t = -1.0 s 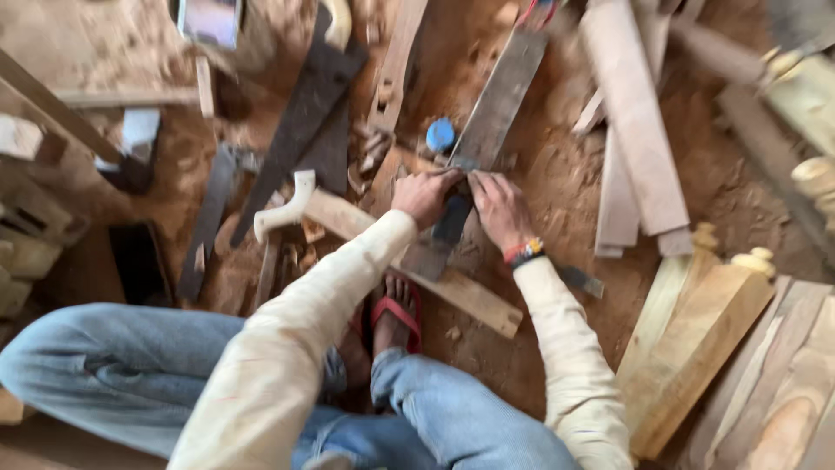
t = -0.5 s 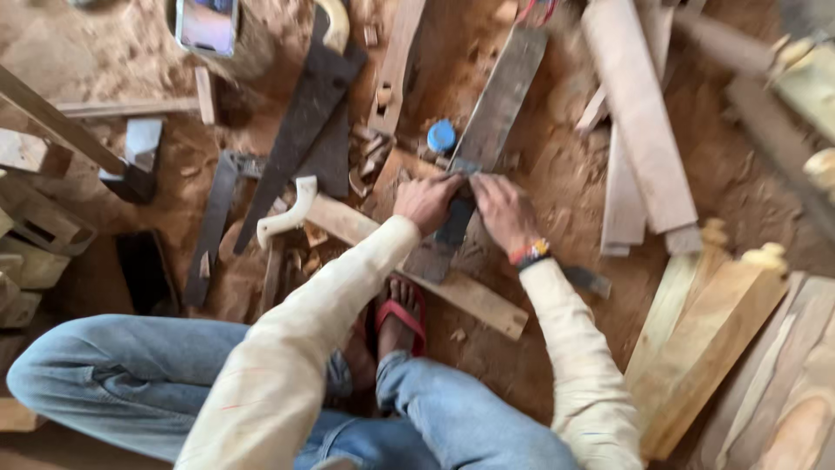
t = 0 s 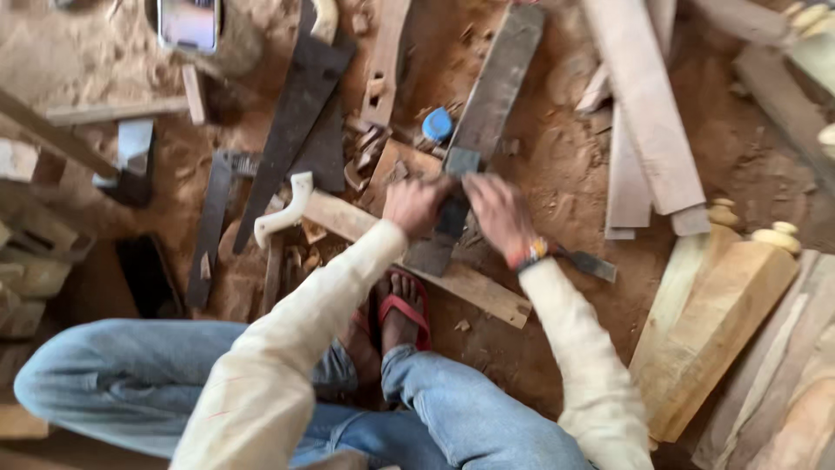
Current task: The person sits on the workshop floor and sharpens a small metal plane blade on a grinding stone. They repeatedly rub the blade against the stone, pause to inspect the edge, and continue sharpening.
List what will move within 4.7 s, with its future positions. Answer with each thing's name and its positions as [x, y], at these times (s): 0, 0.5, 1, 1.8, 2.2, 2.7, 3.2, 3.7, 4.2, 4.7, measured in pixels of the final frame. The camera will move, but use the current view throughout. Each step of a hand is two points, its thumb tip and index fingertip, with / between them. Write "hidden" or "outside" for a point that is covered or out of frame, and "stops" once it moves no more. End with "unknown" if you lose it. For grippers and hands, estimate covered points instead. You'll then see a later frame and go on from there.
small metal plane blade: [457, 183] [454, 181] [456, 181] [431, 207] [444, 153] [449, 164] [445, 158] stops
small orange plastic object: hidden hidden hidden hidden hidden hidden hidden [112, 56] [244, 18] [266, 118]
left hand: [443, 202]/[449, 185] [438, 196]/[453, 178] [443, 201]/[456, 178] [431, 210]/[433, 196] [450, 161]/[452, 151] [448, 172]/[448, 162] [448, 162]/[450, 147] outside/[207, 8] outside [288, 114]/[278, 105]
right hand: [479, 197]/[468, 180] [475, 198]/[468, 182] [477, 200]/[468, 184] [446, 212]/[439, 198] [467, 182]/[456, 163] [471, 178]/[457, 162] [461, 167]/[457, 148] [440, 179]/[450, 151] stops

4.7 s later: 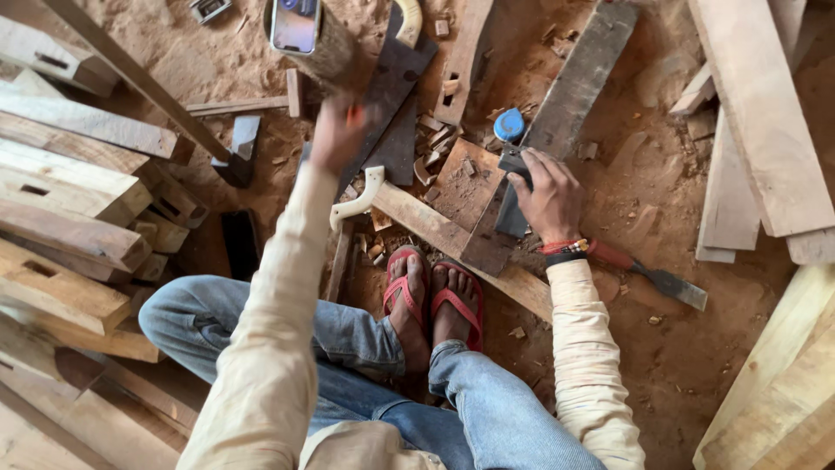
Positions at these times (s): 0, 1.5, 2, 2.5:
left hand: [373, 110]/[365, 103] [287, 60]/[314, 19] unknown

